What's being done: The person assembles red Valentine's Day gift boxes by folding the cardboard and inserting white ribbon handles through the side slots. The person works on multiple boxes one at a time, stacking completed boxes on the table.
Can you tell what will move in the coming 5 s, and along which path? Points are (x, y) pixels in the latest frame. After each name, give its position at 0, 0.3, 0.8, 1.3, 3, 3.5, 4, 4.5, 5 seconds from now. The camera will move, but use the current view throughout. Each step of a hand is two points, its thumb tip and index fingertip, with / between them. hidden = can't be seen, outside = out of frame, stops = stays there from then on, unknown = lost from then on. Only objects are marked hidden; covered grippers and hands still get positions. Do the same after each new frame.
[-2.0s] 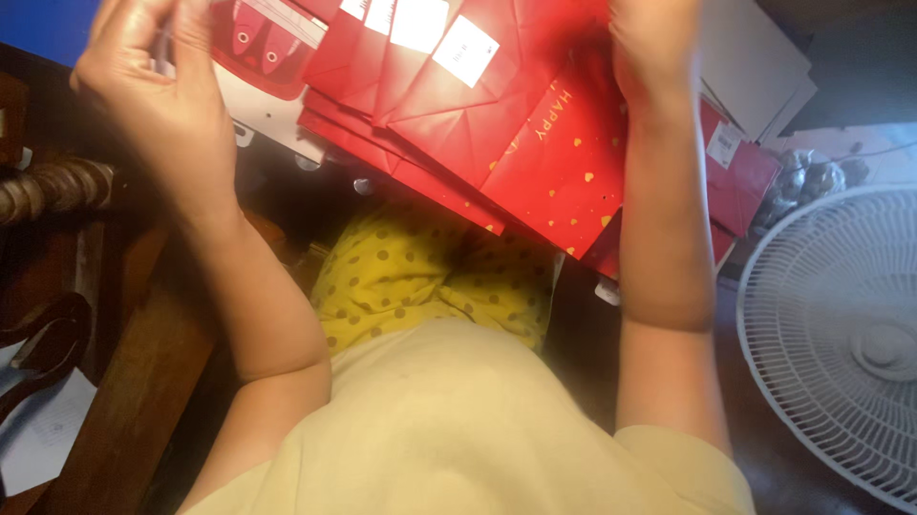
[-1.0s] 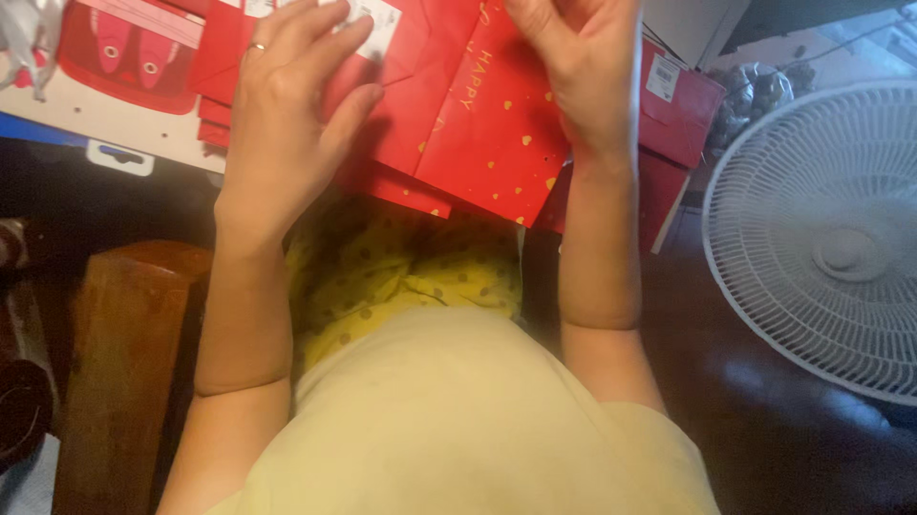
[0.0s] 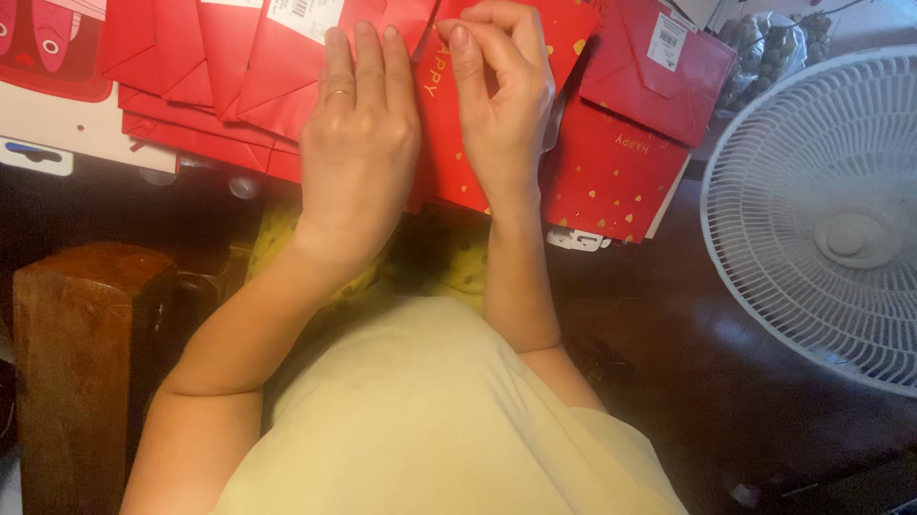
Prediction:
red Valentine's gift bag with gold hearts: (427, 79) (424, 81) (415, 71) (415, 61) (415, 61) (415, 61) (415, 61) (419, 57) (415, 69)
left hand: (383, 99)/(379, 29) (378, 100)/(382, 32) (383, 93)/(381, 30) (404, 94)/(372, 32) unknown
right hand: (451, 33)/(451, 28) (422, 36)/(440, 44) (434, 35)/(446, 37) (480, 73)/(435, 61) (431, 68)/(429, 31) (431, 67)/(428, 35) (540, 103)/(515, 68) (583, 119)/(577, 95) (563, 126)/(560, 96)

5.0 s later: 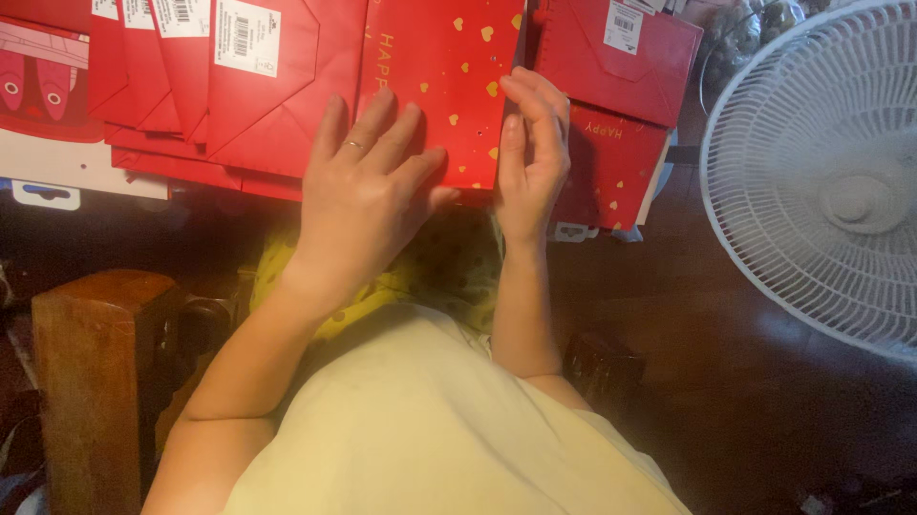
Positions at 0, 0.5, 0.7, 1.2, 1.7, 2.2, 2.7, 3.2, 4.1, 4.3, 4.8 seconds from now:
red Valentine's gift bag with gold hearts: (365, 79) (390, 90) (403, 84) (562, 85) (523, 66) (442, 45) (447, 30) (459, 24) (458, 38) (460, 40) (457, 31)
white ribbon handle: hidden hidden hidden hidden (523, 143) (480, 117) (487, 75) (485, 68) (419, 21) (460, 39) (387, 13)
left hand: (442, 196)/(428, 153) (423, 261)/(419, 265) (403, 300)/(383, 332) (517, 205)/(496, 150) (496, 142)/(514, 110) (455, 118)/(455, 113) (465, 76)/(455, 71) (483, 71)/(482, 61) (469, 77)/(465, 63) (471, 77)/(467, 25) (467, 57)/(463, 41)
right hand: (514, 116)/(506, 87) (523, 114)/(536, 72) (543, 103)/(568, 68) (565, 145)/(569, 104) (604, 121)/(580, 84) (546, 108)/(566, 75) (534, 114)/(553, 87) (529, 101)/(530, 81) (522, 112)/(519, 97) (513, 114)/(537, 79) (475, 90)/(504, 80)

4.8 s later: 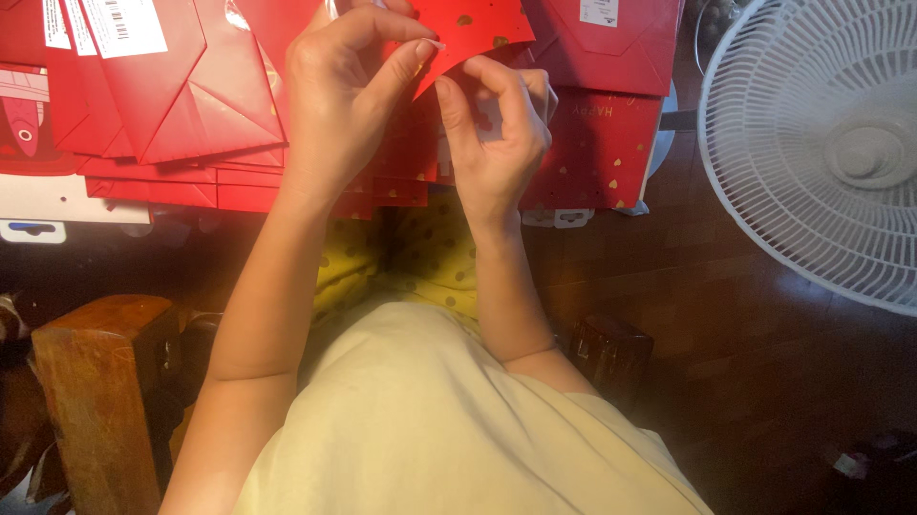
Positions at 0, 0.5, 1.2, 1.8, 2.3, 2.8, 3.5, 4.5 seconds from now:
red Valentine's gift bag with gold hearts: (415, 21) (411, 15) (415, 18) (419, 38) (412, 37) (420, 39) (427, 39) (422, 45)
white ribbon handle: (337, 11) (336, 7) (353, 11) (357, 46) (343, 16) (371, 68) (358, 31) (394, 68)
left hand: (426, 48)/(420, 33) (424, 47)/(418, 26) (421, 43)/(410, 41) (377, 25)/outside (368, 89)/(387, 75) (361, 64)/(364, 53) (406, 89)/(403, 79) (381, 59)/(380, 56)
right hand: (441, 82)/(469, 68) (445, 73)/(460, 64) (452, 66)/(465, 72) (484, 71)/(472, 62) (466, 91)/(460, 58) (382, 103)/(409, 102) (446, 119)/(464, 128) (444, 118)/(457, 113)

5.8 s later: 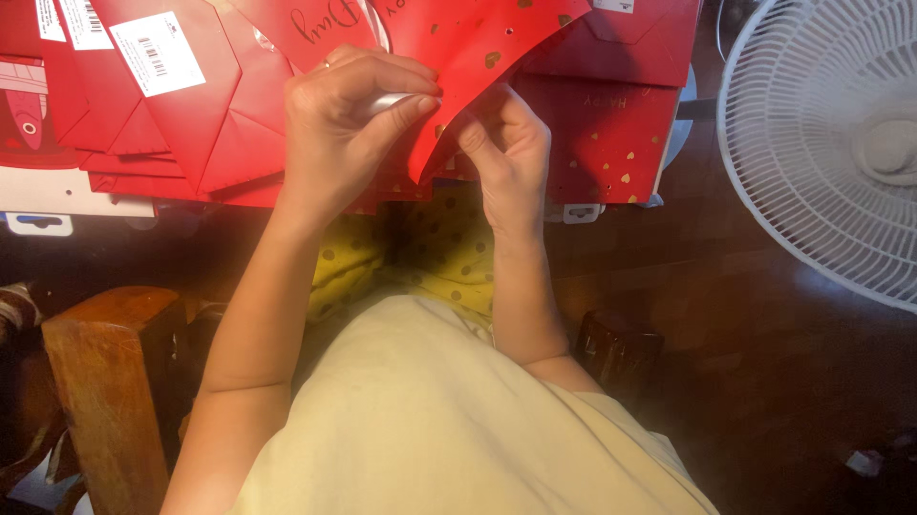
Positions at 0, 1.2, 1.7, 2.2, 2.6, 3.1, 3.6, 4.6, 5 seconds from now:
red Valentine's gift bag with gold hearts: (415, 36) (395, 45) (395, 45) (392, 49) (425, 60) (621, 39) (427, 66) outside (479, 2)
white ribbon handle: (387, 97) (57, 143) hidden hidden hidden hidden hidden hidden hidden
left hand: (432, 103)/(427, 91) outside unknown
right hand: (461, 115)/(456, 93) (510, 128)/(521, 95) (503, 127)/(503, 104) (501, 128)/(449, 89) (509, 84)/(509, 48) (659, 87)/(655, 49) (516, 117)/(549, 74) (387, 13)/(392, 0) outside

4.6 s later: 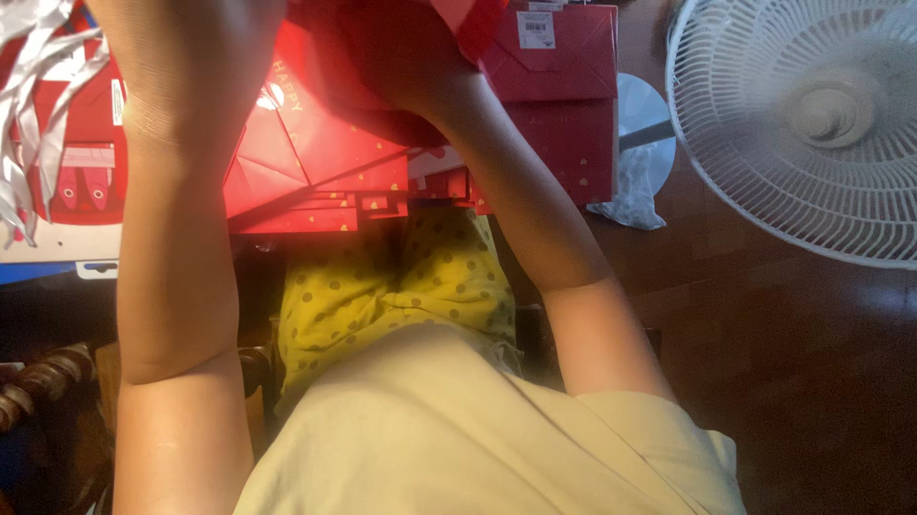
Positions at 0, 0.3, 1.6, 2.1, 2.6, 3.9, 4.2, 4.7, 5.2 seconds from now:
red Valentine's gift bag with gold hearts: (394, 43) (407, 43) (315, 56) (315, 56) (326, 72) (369, 129) (517, 105) (536, 106) (546, 110)
right hand: (354, 71)/(357, 62) (346, 54)/(350, 48) (554, 48)/(548, 44) outside (407, 13)/outside (448, 106)/(464, 60) (559, 103)/(616, 53) (556, 130)/(581, 86) (429, 111)/(424, 88)

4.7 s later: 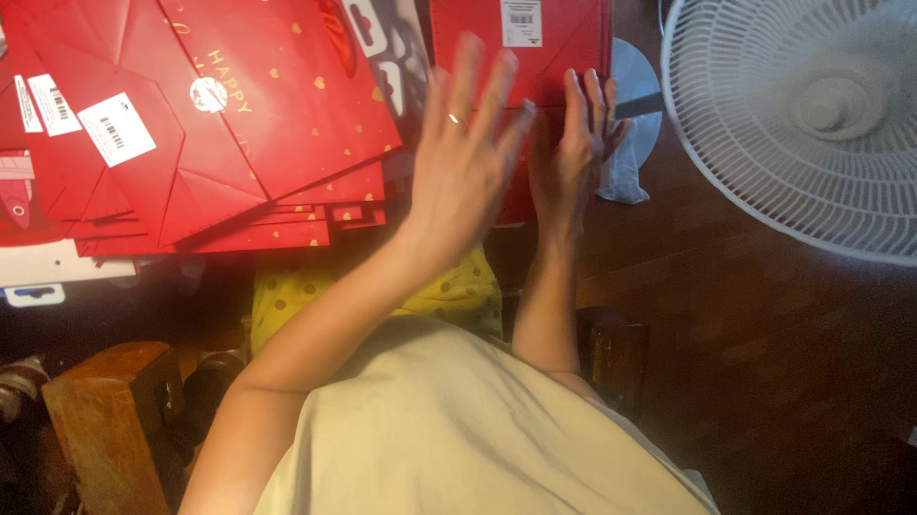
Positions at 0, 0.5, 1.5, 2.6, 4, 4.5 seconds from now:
red Valentine's gift bag with gold hearts: (229, 112) (229, 112) (185, 130) (186, 119) (206, 100) (221, 113)
round clear sticker: (208, 94) (204, 100) (197, 110) hidden hidden hidden
left hand: (496, 145)/(518, 97) (247, 107)/(228, 80) (168, 136)/(147, 101) unknown
right hand: (544, 120)/(572, 72) (403, 117)/(396, 92) (220, 95)/(211, 83) (230, 94)/(210, 33) (235, 87)/(211, 39) (392, 69)/(395, 30)

